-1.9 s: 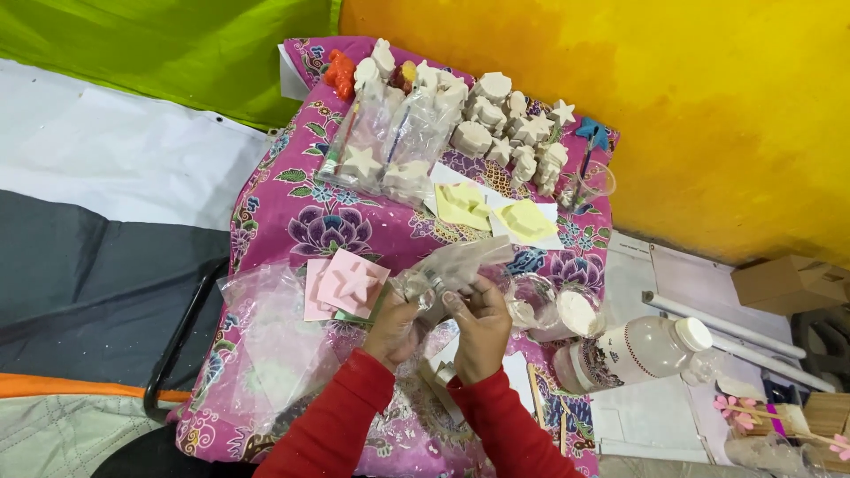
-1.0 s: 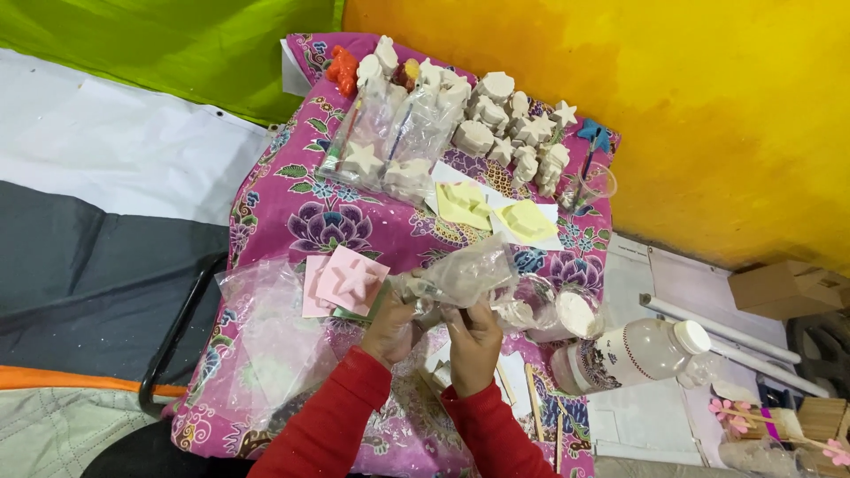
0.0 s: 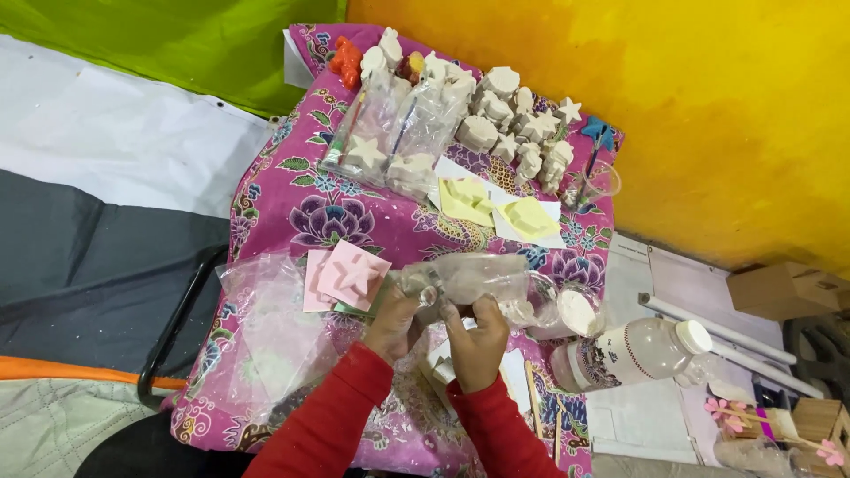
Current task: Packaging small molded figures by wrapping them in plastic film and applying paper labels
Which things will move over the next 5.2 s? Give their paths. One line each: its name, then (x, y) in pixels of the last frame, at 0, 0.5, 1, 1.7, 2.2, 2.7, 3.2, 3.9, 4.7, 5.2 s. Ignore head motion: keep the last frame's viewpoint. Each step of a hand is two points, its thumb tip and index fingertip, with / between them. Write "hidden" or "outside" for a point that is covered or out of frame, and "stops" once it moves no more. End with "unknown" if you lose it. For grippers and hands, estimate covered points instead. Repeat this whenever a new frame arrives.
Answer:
clear plastic bag with shell figure: (458, 283) (464, 287) (449, 267) (460, 271) (442, 252) (445, 249) (444, 254) (443, 273) (440, 255) (458, 277)
thin dark blue paintbrush: hidden hidden hidden (597, 156) (595, 163) (596, 178) (635, 156) (559, 236) (590, 230) (488, 249)
left hand: (437, 285)/(428, 282) (446, 290)/(435, 276) (417, 284)/(410, 274) (439, 279)/(415, 281) (417, 266)/(410, 267) (419, 265)/(412, 260) (418, 283)/(414, 255) (426, 288)/(421, 261) (414, 284)/(404, 272) (441, 296)/(434, 273)
right hand: (443, 302)/(455, 314) (450, 301)/(453, 310) (485, 376)/(473, 362) (610, 122)/(612, 122) (608, 156)/(602, 137) (606, 151)/(623, 156) (669, 149)/(668, 145) (608, 229)/(603, 222) (658, 244)/(652, 221) (531, 248)/(522, 239)

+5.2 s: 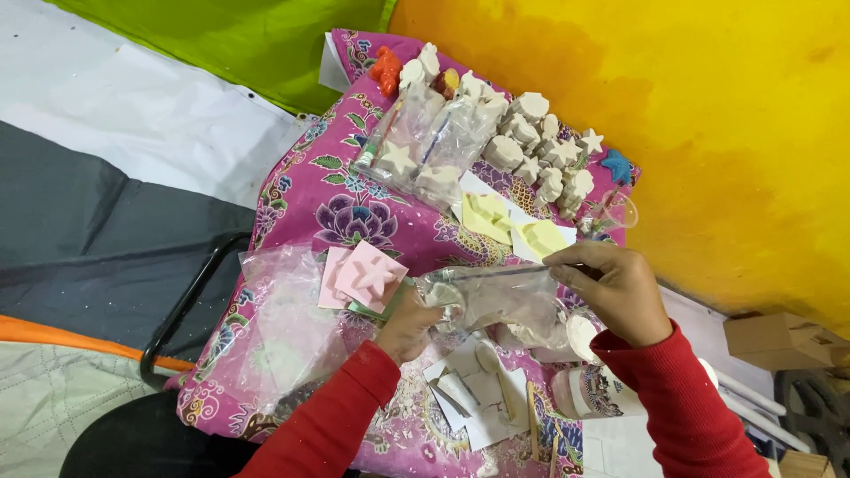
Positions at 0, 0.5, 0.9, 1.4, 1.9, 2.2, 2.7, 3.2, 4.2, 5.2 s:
clear plastic bag with shell figure: (478, 295) (480, 295) (470, 284) (483, 275) (471, 289) (458, 259) (417, 126) (414, 132) (425, 135) (425, 135)
thin dark blue paintbrush: (515, 271) (493, 277) (491, 264) (479, 260) (466, 275) (453, 240) hidden hidden hidden hidden
left hand: (460, 311)/(454, 288) (467, 314)/(460, 297) (435, 277)/(441, 271) (425, 279)/(435, 274) (411, 302)/(416, 292) (408, 277)/(408, 269) (360, 223)/(355, 202) (345, 221)/(346, 204) (341, 246)/(348, 241) (432, 338)/(447, 326)
right hand: (558, 274)/(550, 265) (537, 278)/(530, 255) (591, 280)/(603, 266) (541, 284)/(548, 283) (502, 287)/(494, 304) (427, 285)/(434, 284) (408, 137)/(421, 137) (414, 147)/(429, 148) (475, 382)/(476, 359) (465, 406)/(472, 392)

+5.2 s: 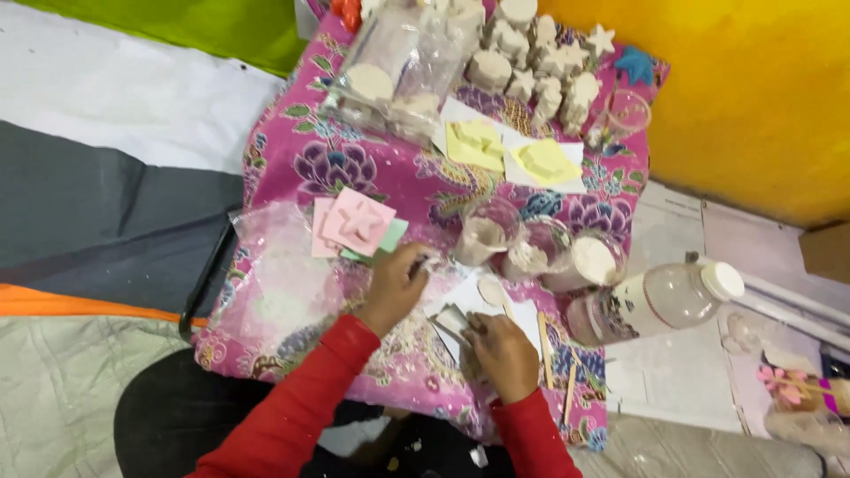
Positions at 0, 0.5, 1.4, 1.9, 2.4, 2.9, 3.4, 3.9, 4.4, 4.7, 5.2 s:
yellow silicone dolphin mold: (474, 143) (474, 143) (474, 143) (474, 143) (474, 143) (456, 125) (494, 64) (467, 245) (419, 328) (420, 317) (420, 289)
white plaster dolphin figure: hidden hidden hidden hidden hidden hidden hidden (464, 237) (412, 321) (415, 316) (414, 301)
folded gray sandpaper piece: (454, 323) (468, 301) (472, 295) (472, 295) (472, 295) (472, 295) (472, 295) (472, 295) (472, 295) hidden hidden
left hand: (425, 269)/(437, 255) (413, 273)/(413, 280) (426, 274)/(429, 267) (422, 274)/(427, 268) (421, 271)/(430, 259) (422, 273)/(425, 268) (425, 268)/(427, 266) (385, 233)/(400, 228) (388, 312)/(389, 316) (388, 295)/(389, 296) (390, 277)/(394, 279)
right hand: (468, 333)/(476, 320) (487, 312)/(488, 301) (556, 182)/(543, 157) (551, 169)/(543, 154) (472, 133)/(474, 123) (467, 131)/(466, 104) (512, 57)/(511, 44) (495, 229)/(476, 220) (458, 308)/(433, 303) (444, 315)/(443, 294) (455, 301)/(449, 299)

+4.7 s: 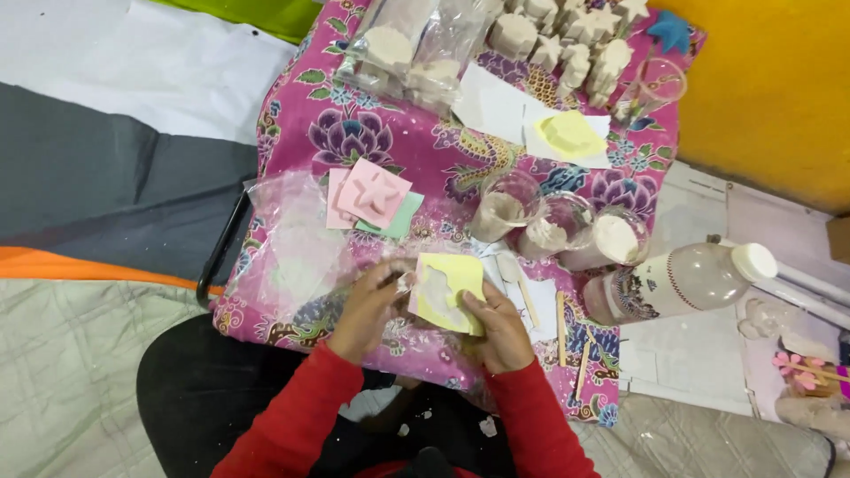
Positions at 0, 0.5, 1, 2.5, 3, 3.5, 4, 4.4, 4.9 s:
yellow silicone dolphin mold: (448, 292) (449, 268) (448, 264) (455, 240) (444, 250) (448, 230) (447, 232) stops
white plaster dolphin figure: (440, 293) (439, 279) (441, 274) (447, 254) (435, 259) (439, 235) (440, 236) stops
left hand: (414, 271)/(414, 272) (415, 254)/(419, 256) (414, 249)/(409, 263) (414, 228)/(419, 224) (424, 223)/(418, 230) (424, 238)/(413, 231) (413, 238)/(407, 237) stops
right hand: (469, 294)/(466, 274) (480, 280)/(473, 278) (485, 275)/(476, 277) (487, 266)/(476, 260) (460, 255)/(459, 253) (469, 227)/(464, 232) (468, 231)/(465, 233) stops

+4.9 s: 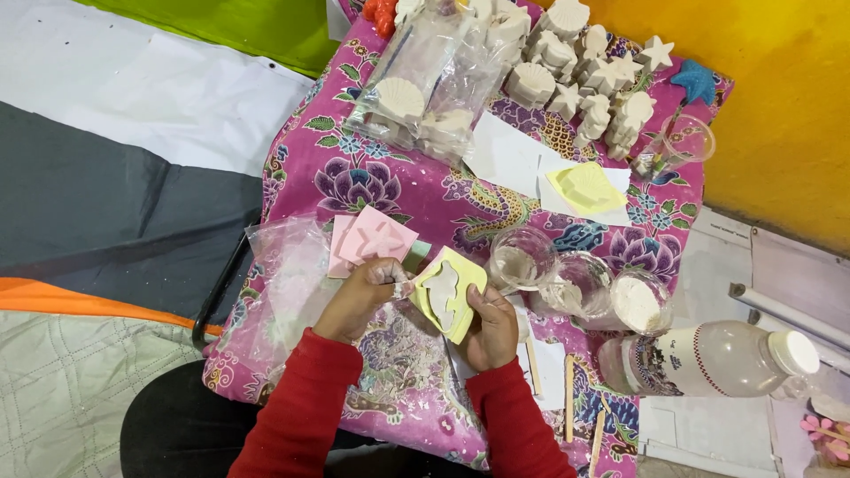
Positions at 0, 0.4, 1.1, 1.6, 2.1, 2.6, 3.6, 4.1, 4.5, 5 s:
yellow silicone dolphin mold: (449, 293) (446, 295) (450, 296) (446, 296) (446, 303) (444, 317) (440, 312) (453, 307) (454, 290) (459, 292)
white plaster dolphin figure: (444, 293) (445, 295) (448, 296) (436, 295) (435, 301) (437, 317) (434, 312) (444, 300) (435, 285) (435, 288)
left hand: (412, 287)/(405, 285) (417, 285)/(408, 285) (421, 285)/(413, 287) (425, 280)/(430, 268) (426, 284)/(420, 281) (425, 286)/(418, 288) (420, 276)/(426, 279) (436, 312)/(434, 273) (435, 291)/(422, 265) (435, 292)/(423, 269)
right hand: (477, 285)/(469, 284) (474, 289)/(462, 282) (477, 295)/(466, 283) (461, 293)/(464, 292) (468, 287)/(465, 294) (471, 291)/(466, 300) (465, 293)/(451, 287) (480, 286)/(474, 290) (458, 290)/(457, 289) (468, 292)/(463, 288)

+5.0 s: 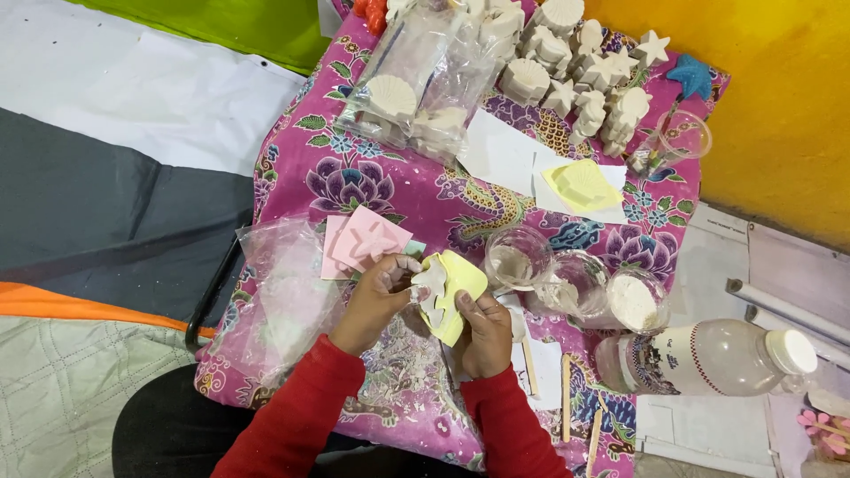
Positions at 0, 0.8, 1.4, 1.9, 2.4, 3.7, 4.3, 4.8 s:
yellow silicone dolphin mold: (454, 292) (451, 300) (437, 296) (429, 290) (429, 287) (431, 278) stops
white plaster dolphin figure: (430, 288) (444, 299) (442, 291) (439, 295) (448, 288) (455, 296) stops
left hand: (430, 293)/(419, 269) (426, 293)/(425, 265) (427, 297)/(423, 291) (431, 305)/(418, 295) (421, 294)/(410, 291) (430, 301)/(419, 254) (427, 288)/(418, 286) (416, 273)/(412, 275)
right hand: (464, 291)/(459, 288) (467, 290)/(466, 284) (458, 292)/(463, 267) (430, 311)/(446, 279) (435, 307)/(440, 289) (444, 311)/(451, 293) (451, 308)/(461, 290) (457, 307)/(466, 288)

